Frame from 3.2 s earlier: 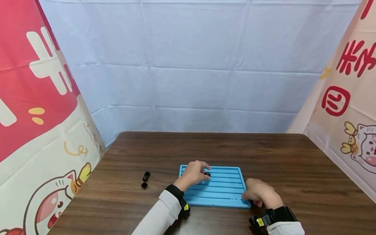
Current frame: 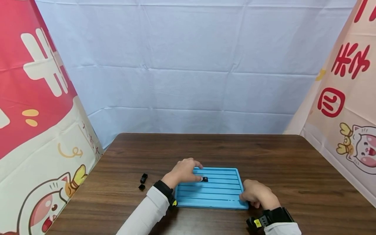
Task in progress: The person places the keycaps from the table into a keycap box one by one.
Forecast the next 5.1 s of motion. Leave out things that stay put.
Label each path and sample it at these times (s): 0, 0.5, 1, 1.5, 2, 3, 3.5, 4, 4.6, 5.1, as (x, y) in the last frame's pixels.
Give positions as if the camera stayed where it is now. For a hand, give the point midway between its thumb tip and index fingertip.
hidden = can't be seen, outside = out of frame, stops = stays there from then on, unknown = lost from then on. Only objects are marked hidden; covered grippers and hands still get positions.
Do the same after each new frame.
black keycap: (145, 176) (145, 176) hidden hidden hidden hidden hidden hidden hidden (151, 167)
left hand: (207, 173) (193, 172) (177, 170) (168, 173) (159, 170) (154, 175) (153, 174) (155, 168) (155, 164) (158, 168)

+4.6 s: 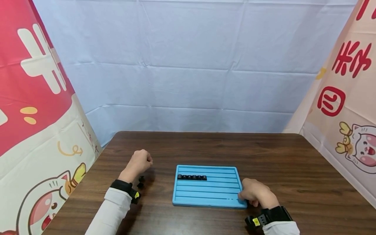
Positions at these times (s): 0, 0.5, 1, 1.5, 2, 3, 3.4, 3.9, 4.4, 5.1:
black keycap: hidden (149, 165) (149, 166) (151, 168) (152, 167) (155, 166) (155, 167) (156, 167) (157, 168) (165, 168)
left hand: (153, 163) (156, 167) (156, 168) (156, 169) (158, 169) (160, 167) (160, 168) (161, 168) (163, 169) (170, 169)

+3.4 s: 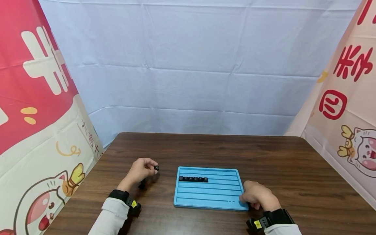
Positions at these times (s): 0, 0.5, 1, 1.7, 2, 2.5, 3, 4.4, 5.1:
black keycap: (156, 168) (157, 168) (159, 169) (167, 169) (171, 170) (175, 170) (183, 170) (202, 171) (210, 174)
left hand: (162, 169) (162, 169) (164, 170) (171, 170) (175, 171) (180, 171) (187, 171) (207, 172) (215, 175)

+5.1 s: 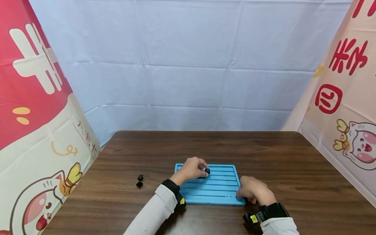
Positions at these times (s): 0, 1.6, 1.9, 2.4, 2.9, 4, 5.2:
left hand: (213, 172) (212, 178) (212, 178) (212, 177) (212, 177) (206, 169) (182, 169)

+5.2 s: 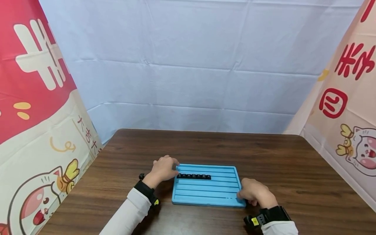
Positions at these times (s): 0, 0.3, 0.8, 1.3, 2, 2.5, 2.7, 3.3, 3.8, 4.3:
black keycap: (142, 176) (142, 176) hidden hidden hidden hidden hidden hidden (147, 165) (150, 166)
left hand: (184, 169) (178, 170) (169, 170) (159, 172) (154, 174) (150, 174) (150, 174) (152, 170) (154, 166) (158, 167)

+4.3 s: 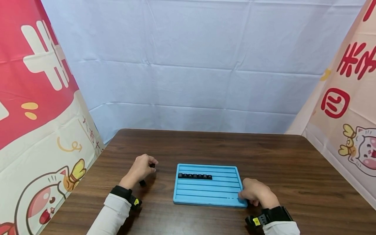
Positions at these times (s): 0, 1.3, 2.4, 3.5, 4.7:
black keycap: (153, 166) (160, 168) (160, 168) (166, 168) (182, 166)
left hand: (161, 167) (167, 170) (164, 170) (171, 169) (188, 167)

